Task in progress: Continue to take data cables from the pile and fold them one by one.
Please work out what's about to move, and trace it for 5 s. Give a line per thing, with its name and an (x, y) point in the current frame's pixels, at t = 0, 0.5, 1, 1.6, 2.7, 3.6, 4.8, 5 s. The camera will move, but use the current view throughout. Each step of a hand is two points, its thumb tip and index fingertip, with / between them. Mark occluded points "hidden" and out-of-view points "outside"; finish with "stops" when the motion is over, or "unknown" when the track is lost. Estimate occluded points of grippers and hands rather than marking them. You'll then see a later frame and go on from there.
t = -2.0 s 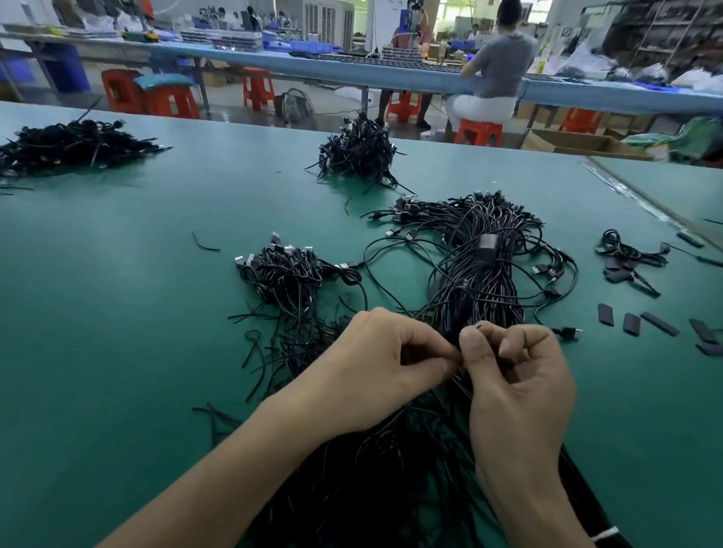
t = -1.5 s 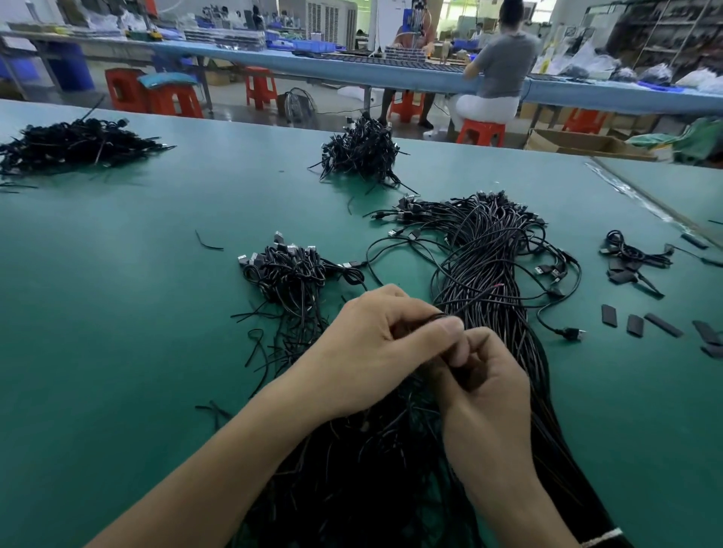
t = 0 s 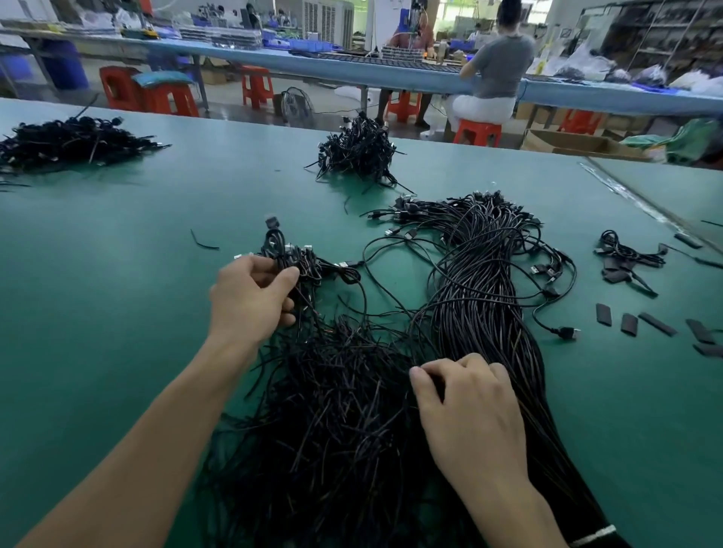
black USB data cable: (275, 251) (298, 260) (302, 256) hidden hidden hidden hidden hidden
black USB data cable: hidden hidden (428, 334) (359, 315) (463, 310) (408, 303) (418, 344) (397, 364)
left hand: (292, 267)/(278, 265) (295, 270)/(286, 246) (312, 278)/(315, 273) (325, 228)/(344, 247) (398, 313)/(379, 327) (392, 283)/(367, 290) (430, 319)/(418, 374) (437, 314)/(413, 406)
right hand: (414, 360)/(414, 358) (419, 350)/(420, 363) (427, 347)/(422, 351) (418, 346)/(404, 337) (469, 337)/(599, 287) (467, 328)/(454, 339) (429, 344)/(424, 353) (440, 337)/(446, 351)

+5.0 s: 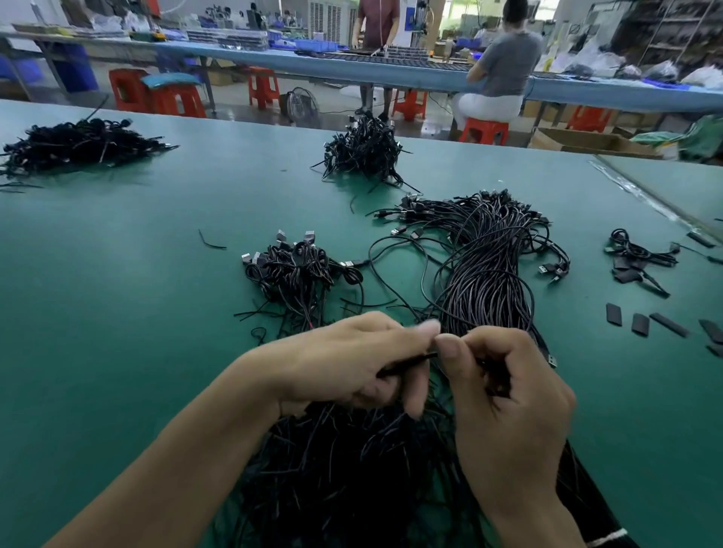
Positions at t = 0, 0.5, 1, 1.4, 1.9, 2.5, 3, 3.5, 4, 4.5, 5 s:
black USB data cable: (404, 364) (389, 318) (423, 361) (367, 308) (413, 357) (410, 356) (405, 370) (375, 300) (366, 293) (366, 285) (355, 266)
left hand: (444, 314)/(421, 406) (393, 252)/(442, 261) (440, 320)/(431, 390) (374, 228)/(421, 249) (429, 310)/(417, 376) (430, 313)/(384, 365) (446, 292)/(457, 375) (380, 259)/(346, 321) (364, 243)/(333, 316) (374, 252)/(346, 304) (359, 218)/(337, 300)
right hand: (448, 336)/(453, 350) (417, 347)/(404, 340) (444, 340)/(446, 357) (408, 347)/(396, 339) (430, 345)/(424, 340) (409, 352)/(421, 349) (439, 338)/(444, 331) (383, 385)/(402, 356) (398, 409)/(393, 408) (391, 415)/(387, 410) (416, 378)/(409, 381)

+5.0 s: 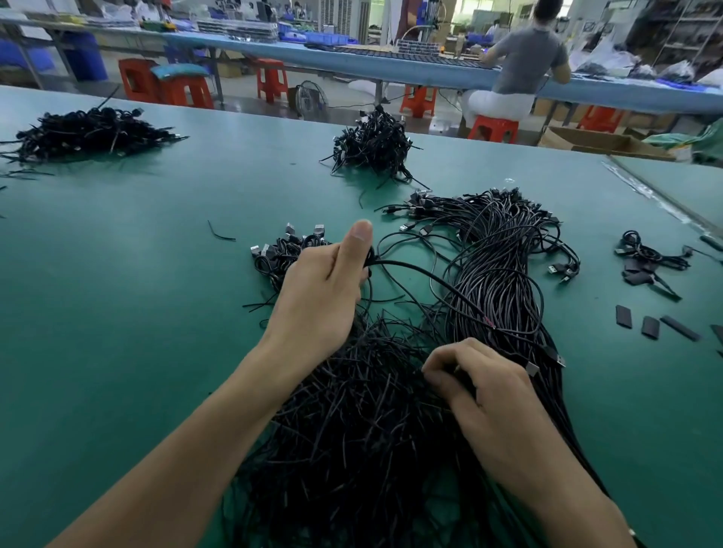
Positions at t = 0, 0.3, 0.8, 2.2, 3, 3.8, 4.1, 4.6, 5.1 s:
black USB data cable: (369, 260) (413, 284) (453, 333) (416, 349) (408, 367) (408, 365) (410, 354) (429, 356) (449, 317)
black twist tie: (425, 371) (460, 326) (417, 296) (414, 315) hidden hidden hidden hidden hidden
left hand: (375, 212)/(351, 293) (412, 240)/(388, 317) (457, 286)/(455, 321) (425, 417)/(402, 399) (385, 370)/(387, 384) (400, 390)/(387, 390) (410, 405)/(401, 394) (454, 334)/(462, 352) (456, 301)/(474, 322)
right hand: (425, 374)/(418, 377) (466, 327)/(460, 338) (436, 335)/(435, 326) (436, 339)/(429, 347) (412, 357)/(401, 349) (413, 362)/(400, 362) (431, 343)/(417, 344) (476, 336)/(477, 331) (470, 329)/(491, 337)

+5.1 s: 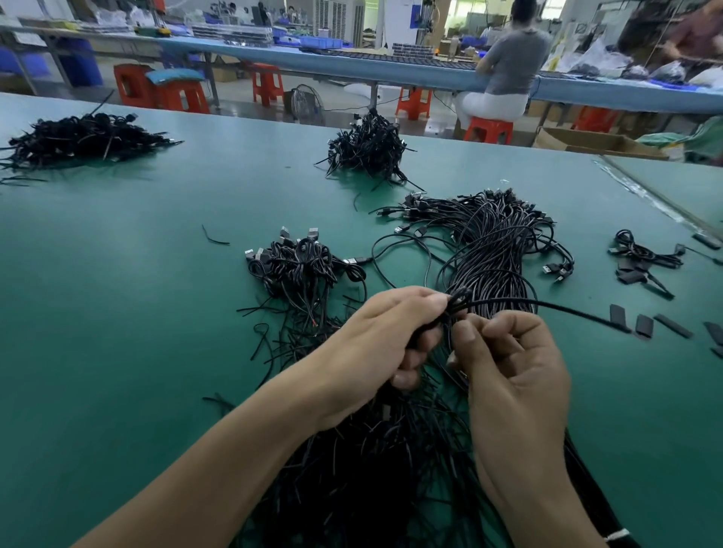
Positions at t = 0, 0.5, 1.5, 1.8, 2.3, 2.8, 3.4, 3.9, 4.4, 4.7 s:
black USB data cable: (441, 319) (446, 315) (453, 335) (446, 317) (441, 317) (468, 326) (453, 304) (443, 351) (465, 314) (434, 331)
left hand: (446, 302)/(465, 323) (438, 295)/(437, 325) (464, 316)/(483, 314) (479, 322)/(464, 327) (453, 326)/(471, 309) (453, 358)/(455, 366) (465, 325)/(478, 314) (435, 332)/(478, 359) (461, 293)/(410, 347) (458, 314)/(429, 344)
right hand: (462, 330)/(482, 338) (444, 325)/(441, 318) (440, 330)/(437, 321) (446, 328)/(437, 323) (470, 326)/(459, 338) (490, 322)/(482, 325) (447, 338)/(435, 336) (468, 327)/(456, 350) (463, 324)/(452, 329) (436, 356)/(419, 340)

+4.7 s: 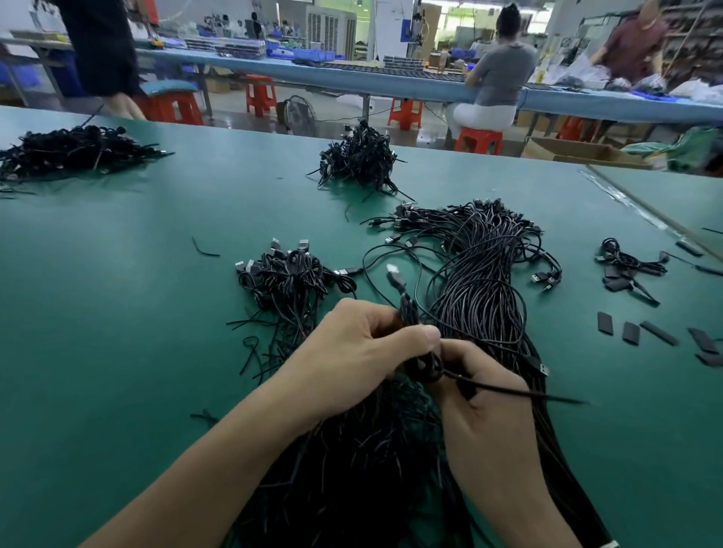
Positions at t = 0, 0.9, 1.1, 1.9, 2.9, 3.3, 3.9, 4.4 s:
black USB data cable: (420, 345) (293, 259) (286, 254) hidden hidden hidden hidden hidden
black USB data cable: hidden (431, 316) (406, 282) (411, 325) (411, 301) (436, 310) (359, 312) (407, 257)
left hand: (443, 327)/(416, 356) (312, 253)/(289, 237) (353, 278)/(357, 249) (371, 322)/(392, 338) (408, 263)/(384, 263) (445, 311)/(428, 396) (354, 233)/(399, 213) (382, 252)/(429, 273)
right hand: (424, 369)/(406, 353) (441, 317)/(438, 314) (417, 284)/(409, 277) (454, 271)/(446, 264) (445, 294)/(433, 289) (444, 300)/(440, 293) (397, 334)/(386, 332) (434, 319)/(415, 304)

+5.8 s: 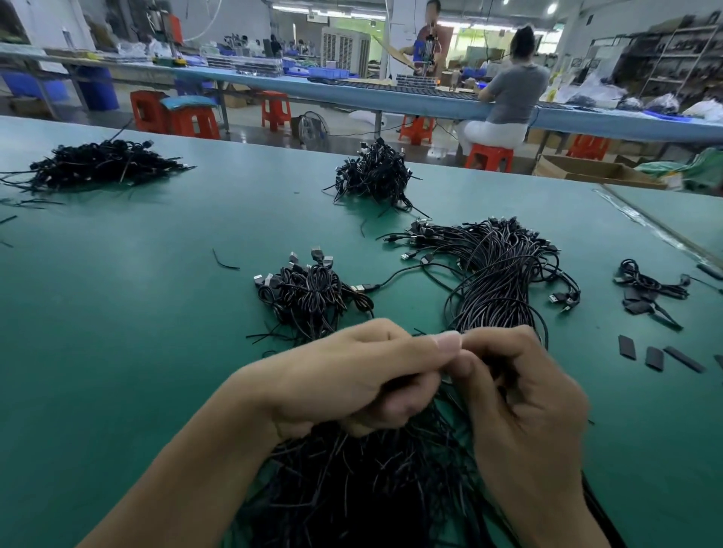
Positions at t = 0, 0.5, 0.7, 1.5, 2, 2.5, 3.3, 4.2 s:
black USB data cable: (450, 371) (388, 337) (424, 368) (387, 322) (396, 361) (420, 397) (452, 399) (420, 342)
left hand: (461, 320)/(398, 403) (392, 270)/(424, 272) (431, 326)/(426, 390) (381, 251)/(438, 271) (418, 298)/(448, 351) (455, 362)/(417, 423) (479, 344)/(477, 411) (439, 303)/(392, 367)
right hand: (461, 347)/(448, 344) (406, 365)/(395, 363) (424, 360)/(426, 371) (409, 368)/(391, 365) (407, 381)/(412, 378) (426, 401)/(416, 377) (466, 367)/(444, 366) (457, 357)/(449, 382)

